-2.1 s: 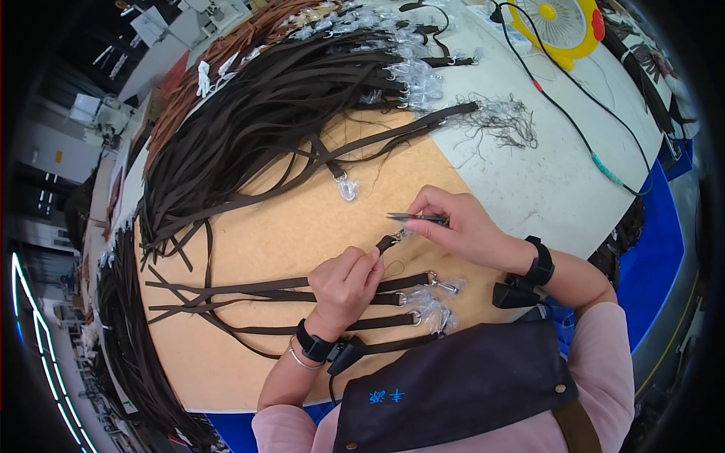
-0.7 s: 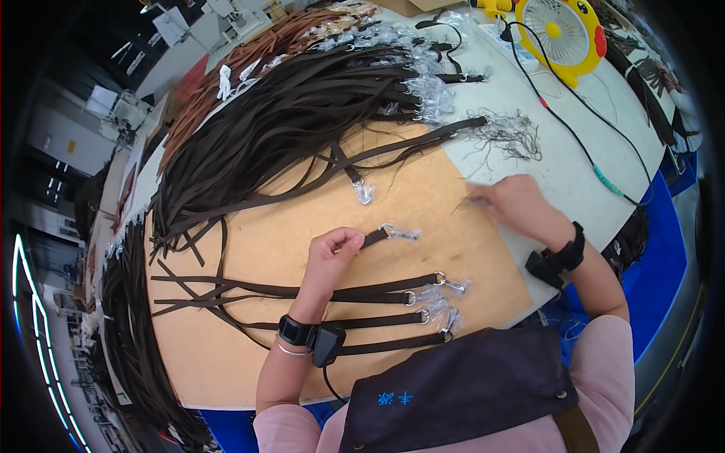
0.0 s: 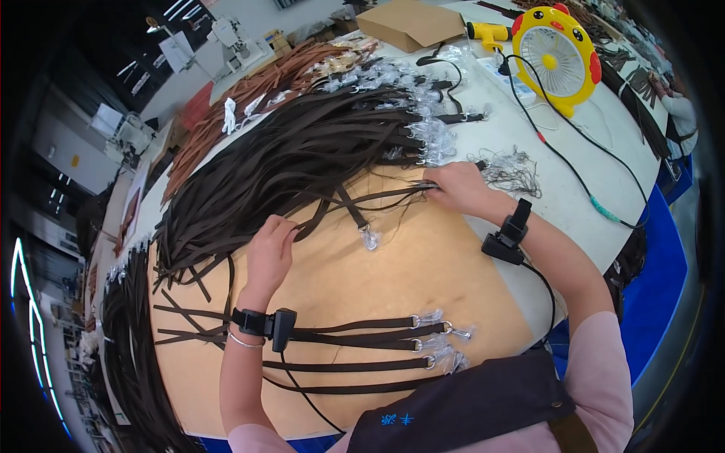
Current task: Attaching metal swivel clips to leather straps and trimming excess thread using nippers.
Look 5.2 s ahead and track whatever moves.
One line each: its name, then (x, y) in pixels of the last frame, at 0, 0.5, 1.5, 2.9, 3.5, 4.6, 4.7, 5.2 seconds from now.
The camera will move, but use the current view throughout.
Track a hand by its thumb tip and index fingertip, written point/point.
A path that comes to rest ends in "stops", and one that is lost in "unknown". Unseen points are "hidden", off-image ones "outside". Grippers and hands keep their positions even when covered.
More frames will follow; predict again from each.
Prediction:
metal thread nippers: (424, 186) (469, 186) (442, 244) (431, 239) (430, 255) (428, 262) stops
dark leather strap with swivel clip: (331, 207) (320, 238) (327, 293) stops
left hand: (294, 232)/(293, 227) (160, 301)/(158, 298) (407, 267)/(403, 256) (409, 256)/(405, 248) (409, 253)/(407, 251) stops
right hand: (432, 193)/(431, 185) (479, 182)/(476, 176) (446, 250)/(441, 240) (427, 246)/(427, 243) (438, 266)/(439, 253) (434, 268)/(431, 258) stops

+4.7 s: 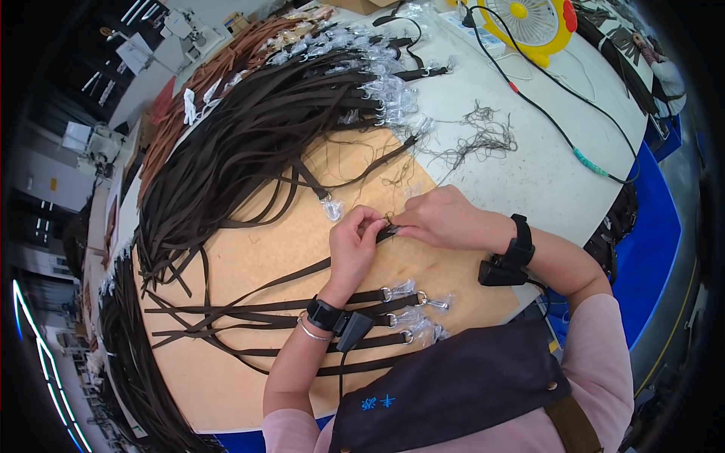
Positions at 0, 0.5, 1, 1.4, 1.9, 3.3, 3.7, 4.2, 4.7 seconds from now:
metal thread nippers: (397, 229) (394, 231) (409, 193) (400, 210) (407, 181) (410, 230) (407, 241) stops
dark leather strap with swivel clip: (292, 275) (293, 274) (280, 284) (290, 283) (288, 271) (291, 282) stops
left hand: (379, 221)/(378, 219) (380, 218)/(380, 216) (323, 212)/(329, 181) (375, 254)/(366, 241) (381, 247)/(376, 240) (388, 235)/(386, 237) (388, 236)/(387, 240) (385, 239)/(384, 241) (382, 242)/(382, 243)
right hand: (404, 236)/(400, 225) (401, 237)/(401, 229) (397, 215)/(401, 201) (393, 223)/(398, 219) (399, 195)/(407, 194) (416, 229)/(409, 214) (416, 250)/(411, 236) (416, 250)/(409, 240) (411, 250)/(403, 239)

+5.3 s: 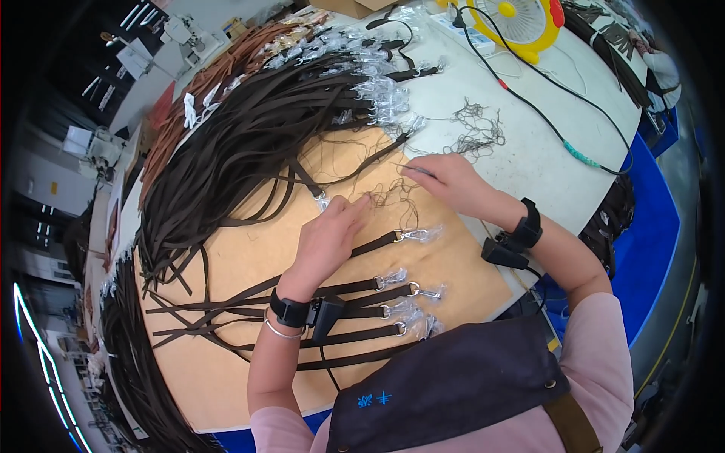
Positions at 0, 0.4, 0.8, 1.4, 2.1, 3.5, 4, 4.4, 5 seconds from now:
metal thread nippers: (417, 170) (388, 177) (387, 173) (386, 168) (402, 183) (386, 202) (385, 212) stops
dark leather strap with swivel clip: (275, 281) (281, 280) (286, 296) stops
dark leather strap with swivel clip: (323, 183) (323, 183) (323, 183) (274, 217) (285, 267) (279, 258) stops
tangle of dark thread scraps: (476, 130) (476, 130) (461, 129) (475, 116) stops
left hand: (357, 225)/(366, 202) (351, 250)/(357, 228) (298, 217)/(301, 202) (215, 236)/(212, 247) (199, 286)/(191, 282) (373, 211)/(370, 211) stops
right hand: (406, 183)/(404, 175) (384, 185)/(375, 193) (449, 109)/(442, 105) (394, 167)/(394, 165) (394, 193)/(394, 189) (398, 211)/(389, 197) (394, 218)/(394, 207) (395, 217)/(392, 209) (392, 215)/(387, 207)

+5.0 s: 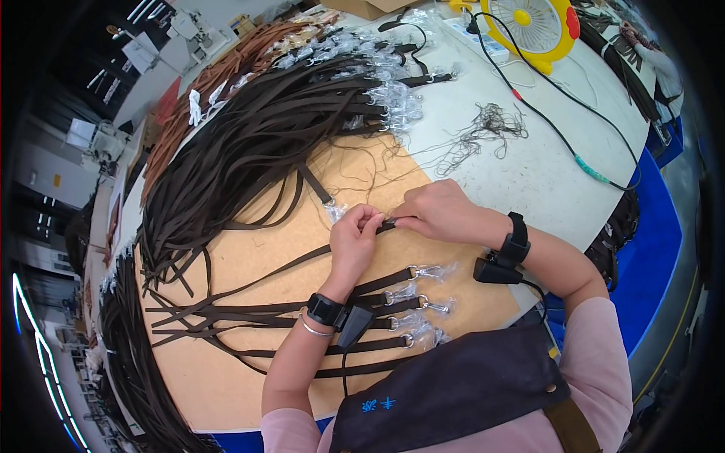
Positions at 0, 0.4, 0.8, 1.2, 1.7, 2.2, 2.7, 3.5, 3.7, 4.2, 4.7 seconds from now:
metal thread nippers: (393, 221) (394, 224) (414, 197) (403, 208) (429, 182) (397, 219) (403, 243) (406, 244) (405, 246) (443, 169) (420, 173)
dark leather strap with swivel clip: (285, 266) (287, 264) (276, 271) (288, 266) (286, 271) (288, 270) (288, 268) (290, 262) (290, 262) (281, 264) (268, 271)
left hand: (380, 215)/(380, 217) (380, 216)/(380, 219) (344, 184)/(345, 171) (382, 240)/(371, 229) (378, 251)/(374, 241) (395, 246)/(388, 242) (390, 240)/(386, 243) (388, 245)/(384, 246) (387, 243)/(383, 245) (385, 217)/(393, 207) (337, 262)/(340, 237)
right hand: (402, 226)/(397, 217) (402, 228)/(402, 222) (404, 210)/(407, 204) (398, 222)/(405, 214) (420, 200)/(414, 189) (395, 235)/(396, 228) (416, 250)/(411, 236) (413, 252)/(406, 242) (412, 253)/(407, 244) (431, 172)/(430, 172) (397, 150)/(388, 158)

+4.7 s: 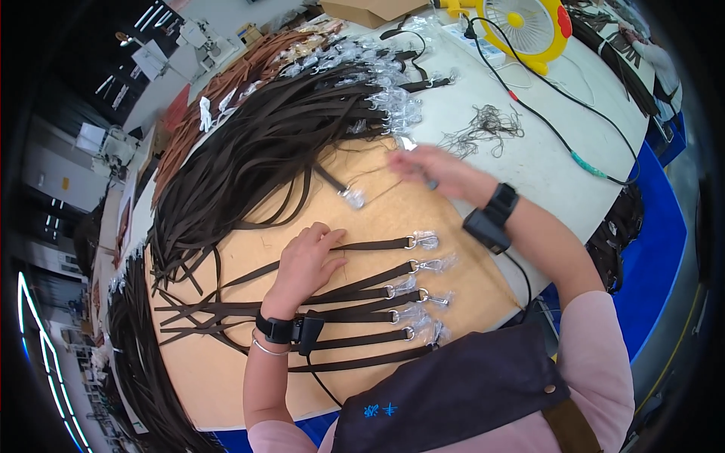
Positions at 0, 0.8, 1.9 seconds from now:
metal thread nippers: (421, 173) (413, 206) (390, 230)
dark leather strap with swivel clip: (275, 265) (293, 270) (288, 276)
dark leather strap with swivel clip: (327, 177) (352, 144) (352, 144)
left hand: (341, 258)/(344, 234) (361, 231)/(358, 238) (376, 232)/(382, 234)
right hand: (399, 151)/(391, 159) (408, 218)/(405, 212) (403, 236)/(393, 221)

